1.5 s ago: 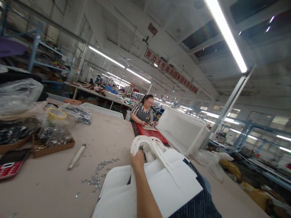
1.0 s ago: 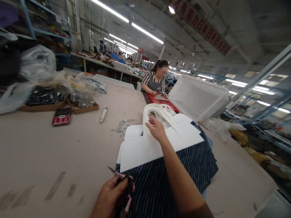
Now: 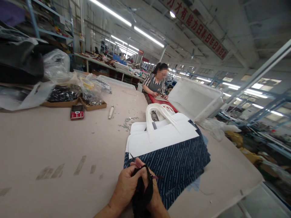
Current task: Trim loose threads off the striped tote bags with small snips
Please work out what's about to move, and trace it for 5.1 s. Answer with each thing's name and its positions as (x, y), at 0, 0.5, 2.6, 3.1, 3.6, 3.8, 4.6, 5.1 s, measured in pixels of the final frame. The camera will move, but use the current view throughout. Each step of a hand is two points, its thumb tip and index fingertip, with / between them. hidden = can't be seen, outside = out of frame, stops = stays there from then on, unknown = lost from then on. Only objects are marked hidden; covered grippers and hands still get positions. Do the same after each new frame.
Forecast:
pink snips wrapped in black cloth: (143, 179) (172, 182) hidden (129, 183) (117, 196) (125, 192) (124, 202) (127, 206)
navy striped tote panel with white top: (166, 150) (164, 151) (159, 150) outside (79, 210) (85, 203) outside (82, 215)
left hand: (145, 166)/(144, 175) (132, 159)/(129, 155) (135, 152)/(132, 150) outside (54, 209)/(52, 195) (61, 206)/(62, 195) outside/(52, 217) outside/(65, 209)
right hand: (144, 169)/(136, 162) (169, 171)/(162, 168) unknown

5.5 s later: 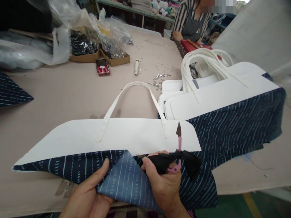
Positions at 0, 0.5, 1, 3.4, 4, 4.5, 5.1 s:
pink snips wrapped in black cloth: (167, 160) (166, 160) (163, 161) (225, 154) (246, 171) (219, 160) (189, 148)
navy striped tote panel with white top: (125, 156) (125, 157) (123, 157) (54, 122) stops
navy striped tote panel with white top: (227, 107) (227, 107) (227, 107) (227, 107) (230, 116) (199, 127) (139, 148)
left hand: (113, 160)/(111, 150) (114, 161)/(113, 151) (114, 161)/(116, 152) (126, 157)/(120, 140) (194, 126)/(191, 130) unknown
right hand: (146, 158)/(146, 167) (146, 157)/(146, 164) (144, 157)/(145, 168) (203, 144)/(200, 150) (229, 159)/(218, 162) unknown

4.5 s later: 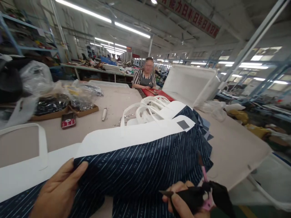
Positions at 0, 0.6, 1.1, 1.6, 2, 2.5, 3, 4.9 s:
pink snips wrapped in black cloth: (168, 183) (144, 180) (138, 178) (132, 177) (132, 178) (131, 179) (131, 179) (169, 164)
navy striped tote panel with white top: (144, 161) (97, 199) (105, 195) (99, 196) (96, 206) (95, 214) outside outside

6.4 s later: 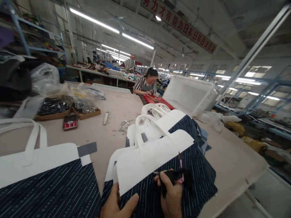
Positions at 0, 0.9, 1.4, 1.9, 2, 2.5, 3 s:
pink snips wrapped in black cloth: (172, 176) (134, 205) (137, 207) (137, 208) (139, 208) (139, 211) (137, 213)
right hand: (161, 172)/(162, 179) (117, 208)/outside (120, 209)/(120, 217) (121, 209)/outside (122, 209)/outside (122, 211)/outside (121, 210)/outside

